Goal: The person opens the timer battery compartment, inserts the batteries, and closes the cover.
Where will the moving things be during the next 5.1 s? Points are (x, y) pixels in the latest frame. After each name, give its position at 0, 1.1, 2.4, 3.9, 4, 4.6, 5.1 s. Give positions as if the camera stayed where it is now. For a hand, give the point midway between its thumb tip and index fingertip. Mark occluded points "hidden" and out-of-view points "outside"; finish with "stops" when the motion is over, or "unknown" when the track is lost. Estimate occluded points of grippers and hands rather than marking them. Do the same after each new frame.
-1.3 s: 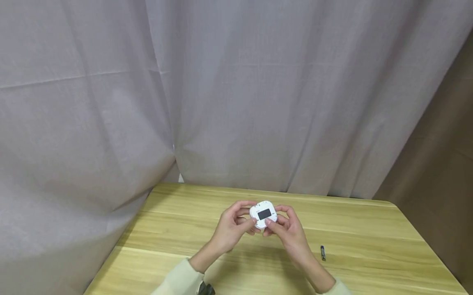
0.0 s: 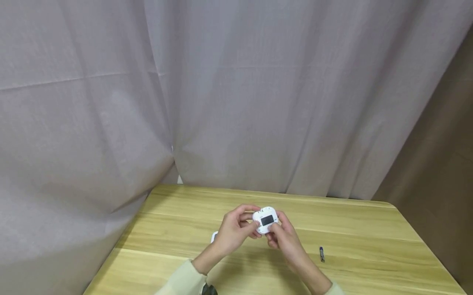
white digital timer: (266, 220) (262, 216) (257, 214) stops
white battery cover: (269, 229) (266, 228) (263, 241) (264, 263) stops
left hand: (268, 216) (265, 212) (260, 208) stops
right hand: (274, 221) (273, 223) (274, 237) (273, 256) (275, 255) (306, 243) (322, 247)

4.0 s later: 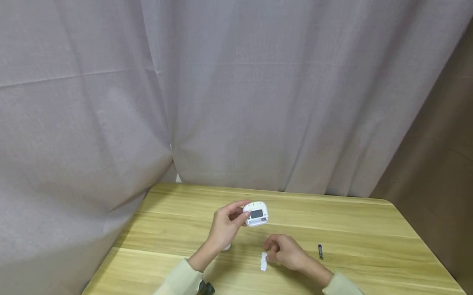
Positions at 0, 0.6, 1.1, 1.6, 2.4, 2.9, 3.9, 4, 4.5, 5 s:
small dark battery: (320, 252) (320, 252) (320, 252) (320, 248) (317, 241) (307, 233) (291, 220) (290, 219) (294, 216) (286, 217)
right hand: (274, 253) (305, 241) (321, 244) (321, 249) (318, 241) (311, 231) (296, 219) (296, 219) (297, 218) (292, 218)

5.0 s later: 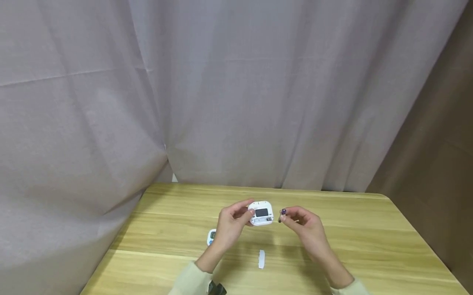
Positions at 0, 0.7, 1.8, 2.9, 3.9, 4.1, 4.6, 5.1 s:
small dark battery: (282, 215) (268, 218) (269, 225) (270, 227) (270, 228) (268, 229) (265, 227) (259, 221)
left hand: (262, 205) (263, 207) (266, 211) (267, 214) (267, 214) (267, 214) (265, 212) (258, 207)
right hand: (289, 215) (275, 219) (272, 220) (272, 220) (272, 220) (273, 219) (274, 216) (269, 246)

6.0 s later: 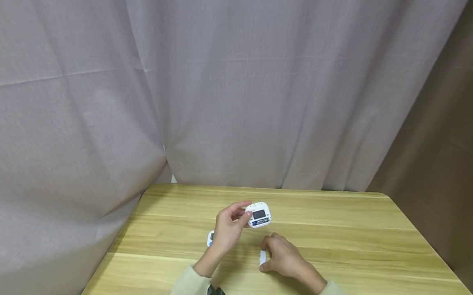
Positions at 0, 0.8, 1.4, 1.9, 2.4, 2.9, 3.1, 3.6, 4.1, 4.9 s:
white battery cover: (262, 258) (262, 257) (262, 246) (266, 235) (267, 227) (264, 226) (263, 226) (264, 226) (266, 228) (268, 226)
right hand: (269, 260) (268, 260) (268, 241) (276, 231) (277, 224) (275, 223) (275, 223) (273, 222) (275, 223) (275, 217)

